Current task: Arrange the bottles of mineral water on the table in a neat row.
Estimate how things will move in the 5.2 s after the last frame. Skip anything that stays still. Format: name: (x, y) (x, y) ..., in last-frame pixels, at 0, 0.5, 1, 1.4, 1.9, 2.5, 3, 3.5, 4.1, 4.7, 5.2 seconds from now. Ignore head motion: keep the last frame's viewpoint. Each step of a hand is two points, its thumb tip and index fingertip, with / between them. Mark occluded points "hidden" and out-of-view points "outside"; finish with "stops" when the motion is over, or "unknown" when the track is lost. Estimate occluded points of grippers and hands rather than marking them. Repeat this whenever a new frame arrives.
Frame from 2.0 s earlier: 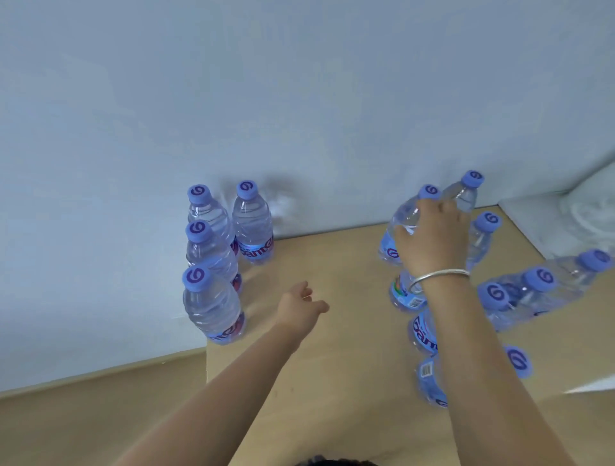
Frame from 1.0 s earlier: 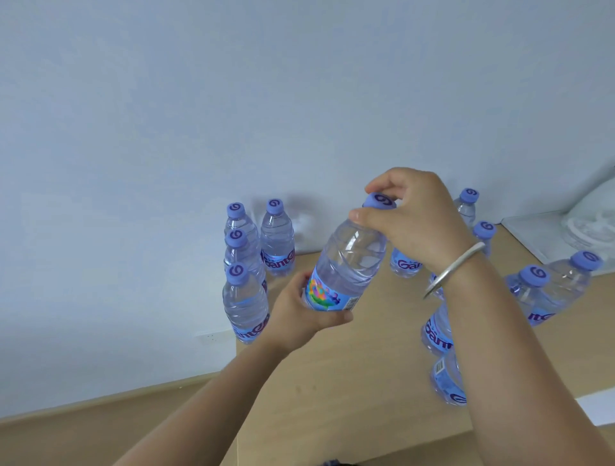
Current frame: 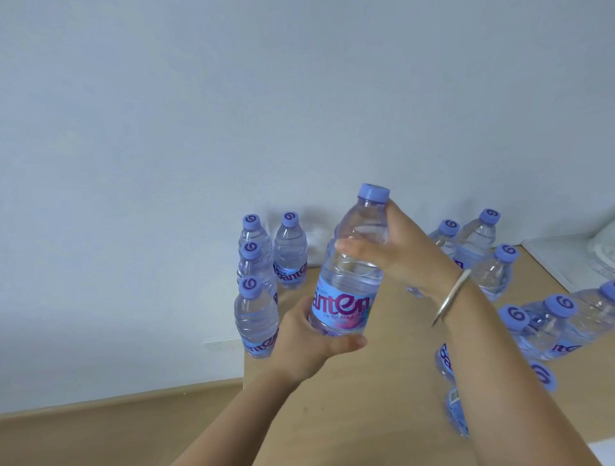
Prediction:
clear water bottle with blue cap: (352, 264) (325, 290) (303, 278) (298, 272) stops
clear water bottle with blue cap: (480, 341) (480, 341) (480, 341) (480, 341) (480, 341) (480, 341) (479, 346) (413, 305) (329, 307) (324, 321) (306, 319)
left hand: (367, 346)/(344, 309) (347, 360)/(308, 310) (335, 342)/(301, 306) (333, 334)/(297, 305) (328, 334)/(294, 312) (350, 348)/(320, 314) (394, 373)/(370, 327) (379, 362)/(390, 310) (328, 396)/(368, 361) (327, 382)/(327, 349) (323, 375)/(317, 368)
right hand: (333, 244)/(343, 216) (311, 289)/(319, 259) (296, 285)/(301, 258) (295, 281)/(293, 251) (293, 282)/(289, 255) (393, 279)/(409, 264) (476, 320)/(509, 319) (433, 276)/(461, 272) (323, 313)/(327, 247) (322, 335)/(313, 287) (306, 328)/(300, 301)

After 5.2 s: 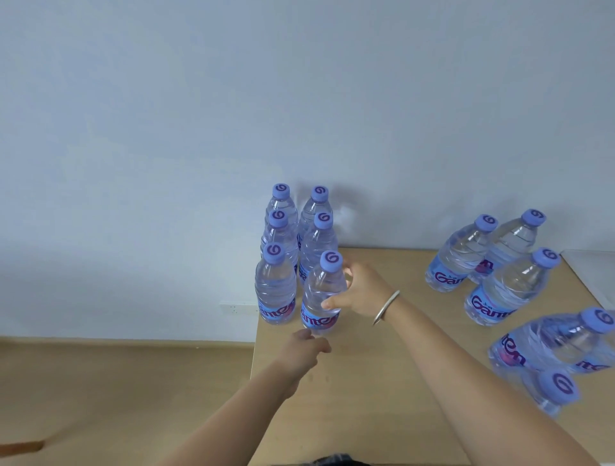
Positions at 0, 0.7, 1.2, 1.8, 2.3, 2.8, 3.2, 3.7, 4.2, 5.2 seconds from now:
clear water bottle with blue cap: (531, 394) (531, 394) (531, 394) (519, 407) (518, 342) (450, 280) (426, 276) (402, 257) (383, 260) (351, 225)
left hand: (334, 349)/(328, 342) (327, 338)/(325, 333) (364, 383)/(360, 356) (456, 453)/(440, 398) (500, 420)/(478, 367) (442, 366)/(434, 331) (419, 350)/(423, 323) (409, 318)/(393, 294) (398, 308)/(384, 291) (366, 274)/(359, 269)
right hand: (322, 302)/(320, 275) (316, 295)/(315, 251) (410, 327)/(418, 307) (497, 413)/(527, 373) (538, 342)/(547, 322) (457, 267)/(470, 247) (423, 249)/(423, 246) (414, 233)/(401, 220) (384, 245)/(383, 238) (352, 219)/(350, 198)

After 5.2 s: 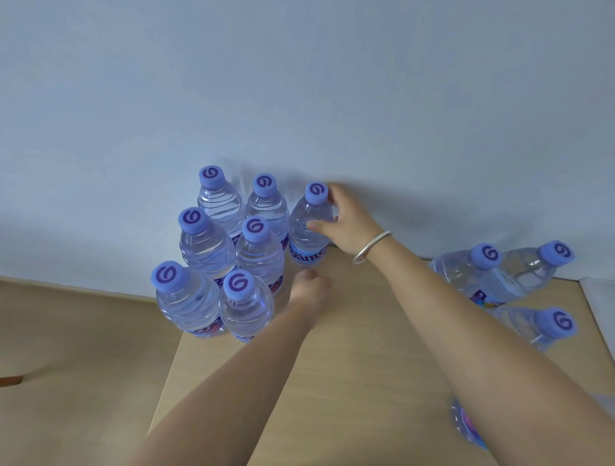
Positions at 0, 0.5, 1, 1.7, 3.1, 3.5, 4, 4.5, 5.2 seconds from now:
clear water bottle with blue cap: (458, 269) (458, 269) (442, 285) (407, 319) (318, 289) (306, 268) (308, 266) stops
clear water bottle with blue cap: (521, 329) (521, 329) (521, 329) (521, 329) (521, 329) (521, 329) (521, 329) (499, 342) (487, 349)
left hand: (326, 282)/(320, 274) (321, 284)/(310, 269) (333, 343)/(321, 307) (395, 397)/(365, 325) (329, 355)/(306, 313) (321, 326)/(297, 298) (322, 331)/(302, 306) (363, 363)/(341, 328) (385, 394)/(366, 332)
right hand: (308, 221)/(311, 190) (327, 228)/(350, 187) (457, 255)/(472, 237) (429, 269)/(454, 265) (310, 298)/(321, 259) (299, 276)/(309, 237) (303, 284)/(320, 231) (520, 315)/(533, 308) (522, 317)/(551, 334)

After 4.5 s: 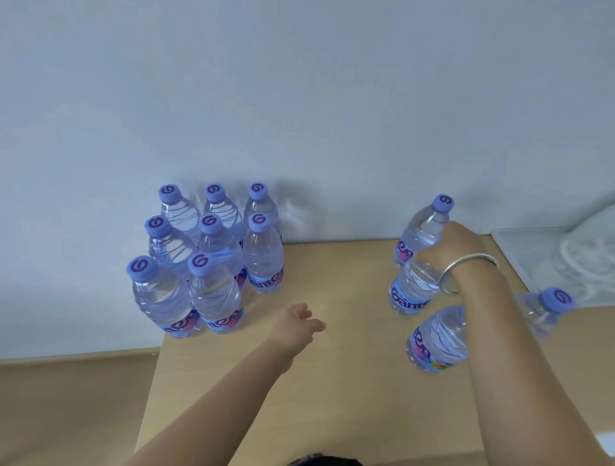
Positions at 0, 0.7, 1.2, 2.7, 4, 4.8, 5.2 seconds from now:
clear water bottle with blue cap: (421, 279) (401, 274) (322, 264) (264, 289) stops
clear water bottle with blue cap: (421, 233) (421, 233) (421, 233) (421, 233) (421, 233) (423, 237) (409, 222)
left hand: (324, 323)/(304, 304) (341, 338)/(322, 297) (333, 337)/(317, 292) (268, 343)/(258, 321) (351, 332)/(333, 303) (362, 318)/(347, 295) (358, 311)/(335, 277)
right hand: (426, 251)/(433, 243) (412, 241)/(427, 243) (307, 213)/(329, 203) (248, 303)/(250, 264) (386, 214)/(403, 192) (416, 221)/(424, 216) (403, 206)/(410, 197)

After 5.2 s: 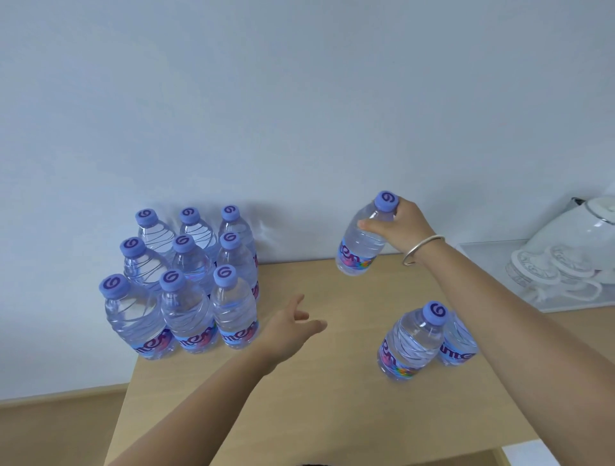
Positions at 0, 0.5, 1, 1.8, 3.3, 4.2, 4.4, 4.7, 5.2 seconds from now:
clear water bottle with blue cap: (366, 235) (318, 258) (299, 249) (292, 247) (275, 244) (273, 239) stops
clear water bottle with blue cap: (412, 343) (412, 343) (412, 343) (412, 343) (412, 343) (412, 343) (412, 343) (410, 341) (385, 297)
left hand: (325, 321)/(305, 291) (304, 334)/(309, 294) (312, 322)/(277, 277) (305, 306)/(290, 280) (298, 287)/(285, 277) (347, 328)/(328, 303) (356, 334)/(338, 308) (358, 334)/(341, 307) (369, 366)/(367, 323)
right hand: (361, 222)/(367, 213) (329, 215)/(319, 212) (282, 214)/(296, 203) (274, 229)/(273, 210) (267, 243)/(274, 224) (381, 298)/(401, 271) (393, 312)/(416, 273) (398, 325)/(411, 315) (386, 264)/(389, 267)

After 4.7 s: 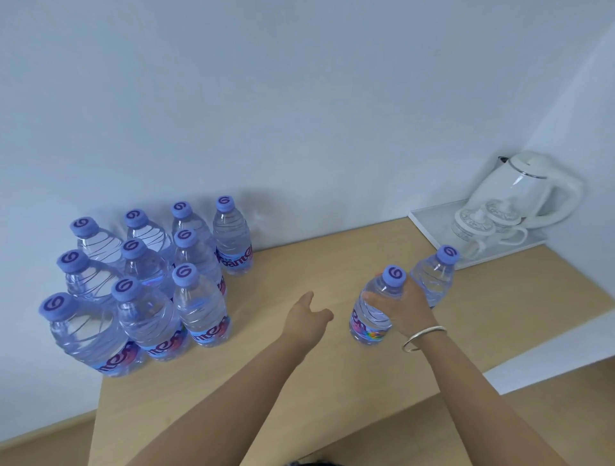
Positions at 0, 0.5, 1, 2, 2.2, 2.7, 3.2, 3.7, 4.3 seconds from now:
clear water bottle with blue cap: (376, 306) (348, 270) (297, 249) (272, 247) (258, 260) (245, 264) (240, 260) stops
left hand: (328, 310)/(309, 288) (341, 335)/(334, 297) (311, 306)/(273, 276) (296, 313)/(279, 291) (282, 318)/(258, 291) (276, 316)/(245, 294) (270, 314)/(256, 291) (271, 315)/(255, 290) (349, 311)/(330, 282)
right hand: (363, 294)/(373, 282) (343, 238)/(346, 241) (274, 220)/(292, 206) (246, 224)/(257, 212) (231, 251)/(248, 225) (225, 266)/(244, 238) (223, 267)/(238, 238) (245, 267)/(262, 232) (434, 259)/(473, 243)

